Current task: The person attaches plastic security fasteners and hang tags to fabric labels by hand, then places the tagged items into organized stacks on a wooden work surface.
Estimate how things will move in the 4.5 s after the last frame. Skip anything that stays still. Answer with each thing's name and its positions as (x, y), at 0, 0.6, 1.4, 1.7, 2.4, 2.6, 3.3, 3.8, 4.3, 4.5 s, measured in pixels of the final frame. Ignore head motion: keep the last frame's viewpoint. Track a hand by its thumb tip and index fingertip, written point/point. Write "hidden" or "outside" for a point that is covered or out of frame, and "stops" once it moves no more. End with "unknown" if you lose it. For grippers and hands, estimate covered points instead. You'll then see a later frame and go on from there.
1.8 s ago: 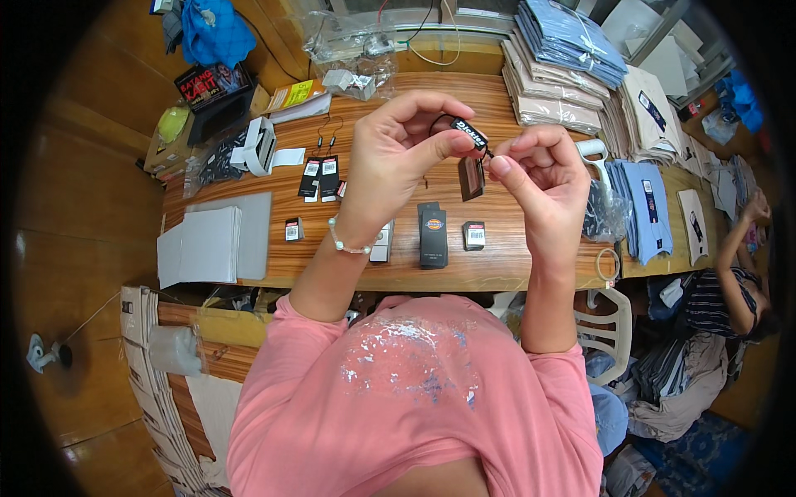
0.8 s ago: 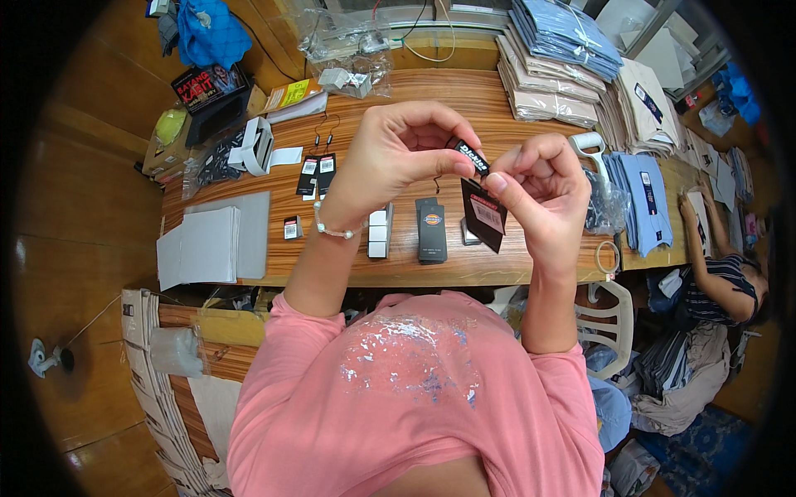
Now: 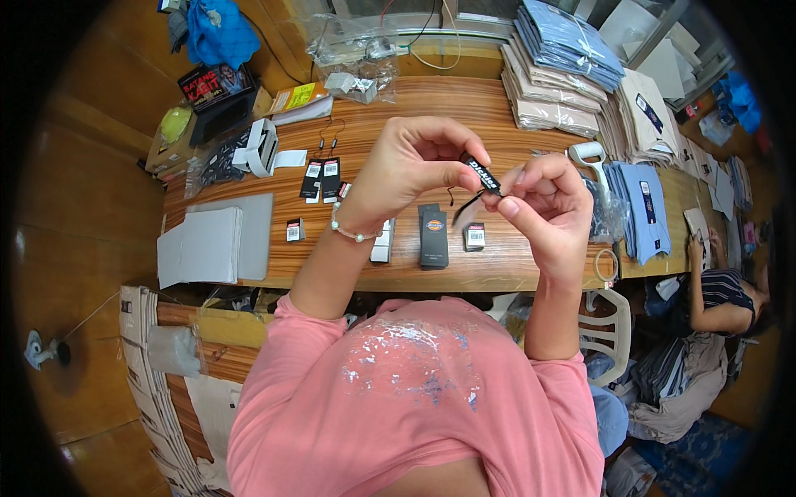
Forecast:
black hang tag set with cord fastener: (473, 201) (480, 217) (473, 216) (474, 216) (479, 222) (474, 220) (481, 235) (489, 228) (485, 223) (481, 223)
left hand: (477, 186)/(480, 159) (486, 193)/(489, 171) (470, 182)/(480, 163) (477, 184)/(484, 164) (491, 200)/(488, 173) (485, 197)/(483, 168) (495, 217)/(490, 184) (498, 217)/(495, 185) (493, 206)/(493, 179) (496, 201)/(500, 177)
right hand: (502, 204)/(520, 180) (498, 213)/(521, 188) (507, 207)/(522, 179) (507, 199)/(519, 179) (525, 207)/(533, 186) (517, 207)/(524, 191) (510, 221)/(520, 209) (510, 218)/(520, 206) (506, 214)/(515, 202) (506, 212)/(516, 200)

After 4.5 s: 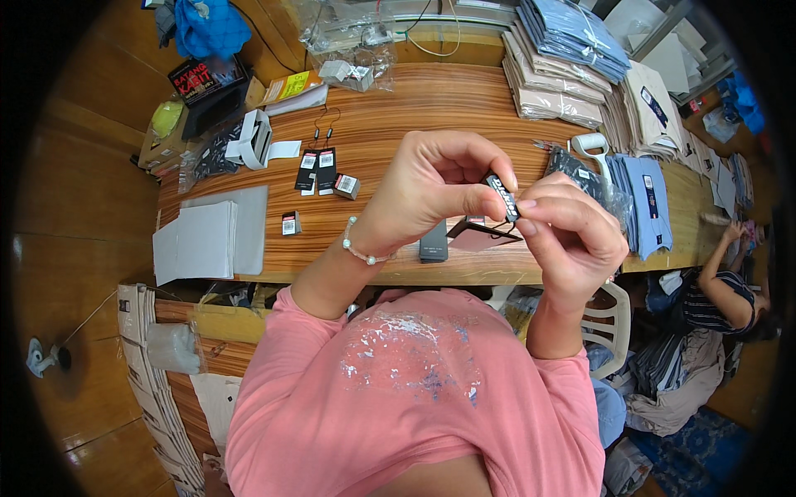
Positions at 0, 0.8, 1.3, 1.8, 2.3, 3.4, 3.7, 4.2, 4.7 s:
black hang tag set with cord fastener: (486, 229) (486, 209) (496, 219) (496, 222) (491, 216) (496, 211) (500, 216) (488, 222) (494, 238)
left hand: (503, 206)/(507, 179) (503, 198)/(495, 161) (501, 196)/(501, 171) (502, 193)/(502, 173) (495, 201)/(502, 177) (507, 184)/(506, 160) (508, 176)/(512, 160) (508, 176)/(515, 172) (501, 215)/(504, 197)
right hand: (513, 217)/(524, 205) (511, 205)/(530, 200) (512, 220)/(526, 213) (515, 219)/(528, 212) (515, 219)/(518, 213) (516, 197)/(527, 184) (532, 197)/(541, 178) (512, 197)/(517, 176) (505, 218)/(526, 198)

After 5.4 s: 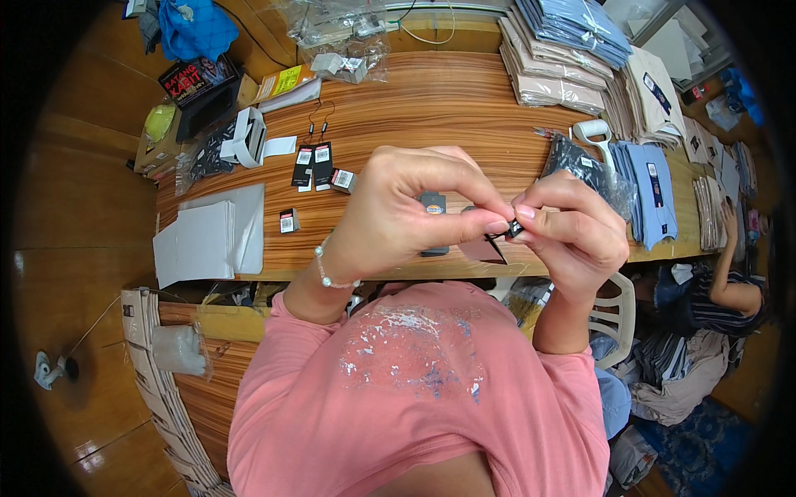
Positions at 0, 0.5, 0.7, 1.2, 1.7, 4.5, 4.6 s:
black hang tag set with cord fastener: (488, 246) (484, 258) (489, 244) (487, 247) (485, 241) (290, 162) (297, 161)
left hand: (495, 228)/(498, 214) (497, 235)/(503, 222) (495, 227)/(501, 215) (493, 231)/(501, 212) (496, 226)/(505, 213) (291, 140)/(297, 136) (300, 140)/(306, 135)

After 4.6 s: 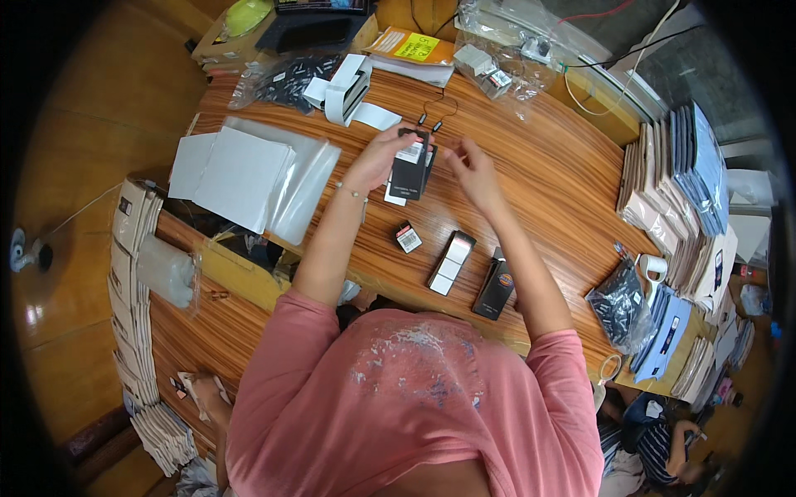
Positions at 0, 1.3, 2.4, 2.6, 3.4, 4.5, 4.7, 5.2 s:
large black logo hang tag: (495, 290) (495, 290) (495, 290) (495, 290) (497, 290) (516, 301) (531, 314) (550, 333)
small barcode tag with red stripe: hidden hidden hidden hidden (529, 296) (531, 307) (540, 312) (558, 333)
left hand: (416, 135)/(423, 131) (398, 164)/(389, 139) (395, 156)/(398, 136) (404, 158)/(400, 132) (505, 289)/(515, 262) (528, 284)/(528, 279) (542, 298)/(540, 292) (555, 335)/(560, 326)
right hand: (443, 153)/(446, 144) (445, 162)/(447, 144) (437, 165)/(443, 142) (460, 171)/(466, 149) (531, 304)/(542, 284) (536, 307)/(544, 296) (546, 311)/(558, 300) (565, 331)/(573, 324)

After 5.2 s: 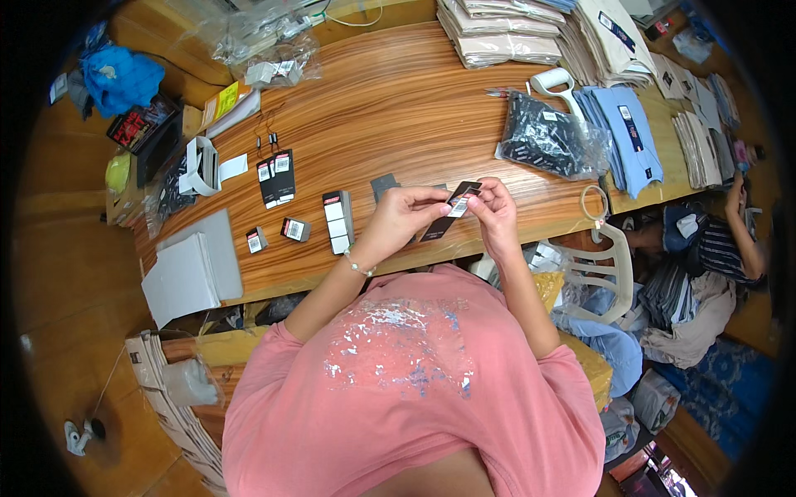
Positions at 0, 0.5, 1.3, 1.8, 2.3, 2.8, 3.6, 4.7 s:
large black logo hang tag: (449, 211) (459, 228) (453, 219) (467, 224) (454, 225) (484, 210) (468, 248) (427, 174)
small barcode tag with red stripe: (459, 205) (466, 216) (458, 213) (473, 213) (459, 215) (490, 208) (467, 252) (430, 171)
black cord fastener with plastic seal: hidden hidden hidden hidden (604, 180) (582, 148) (488, 189) (487, 199)
left hand: (447, 209)/(452, 197) (460, 223)/(466, 206) (454, 206)/(454, 200) (468, 208)/(468, 209) (455, 211)/(455, 212) (486, 202)/(486, 201) (456, 245)/(461, 241) (417, 173)/(414, 160)
right hand: (470, 198)/(476, 186) (470, 207)/(473, 191) (477, 205)/(484, 192) (603, 175)/(601, 178) (613, 175)/(611, 174) (594, 123)/(584, 118) (567, 95)/(559, 86) (457, 180)/(460, 184)

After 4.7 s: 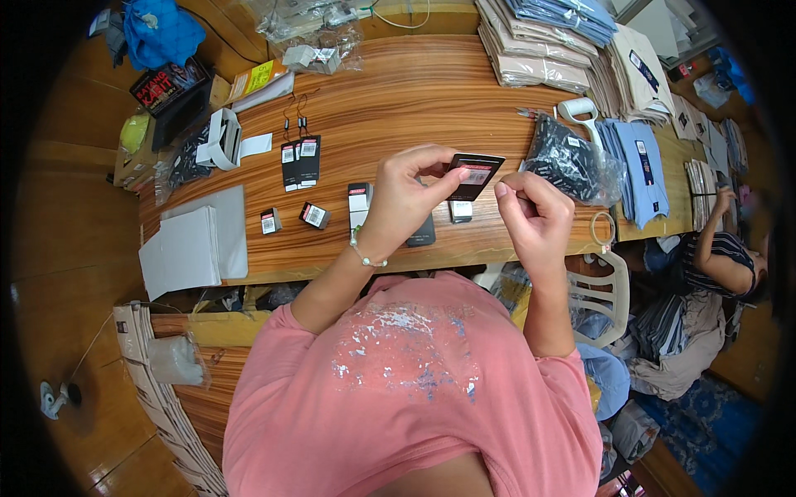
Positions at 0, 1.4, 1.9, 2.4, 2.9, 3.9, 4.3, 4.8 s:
large black logo hang tag: (470, 176) (469, 183) (469, 186) (470, 193) (477, 194) (494, 205) (486, 204) (486, 197)
small barcode tag with red stripe: (474, 174) (474, 177) (474, 180) (477, 184) (479, 189) hidden hidden hidden
black cord fastener with plastic seal: (526, 206) (514, 215) (516, 224) (526, 218) hidden hidden hidden hidden
left hand: (461, 174)/(460, 161) (462, 175)/(461, 162) (463, 178)/(462, 163) (465, 185)/(464, 171) (468, 191)/(467, 178) (473, 229)/(486, 209) (469, 231)/(484, 209) (472, 218)/(477, 200)
right hand: (501, 185)/(503, 189) (523, 184)/(510, 178) (507, 194)/(502, 183) (501, 191)/(502, 191) (492, 195)/(496, 196) (504, 205)/(506, 205) (499, 210)/(501, 209) (497, 204)/(496, 204)

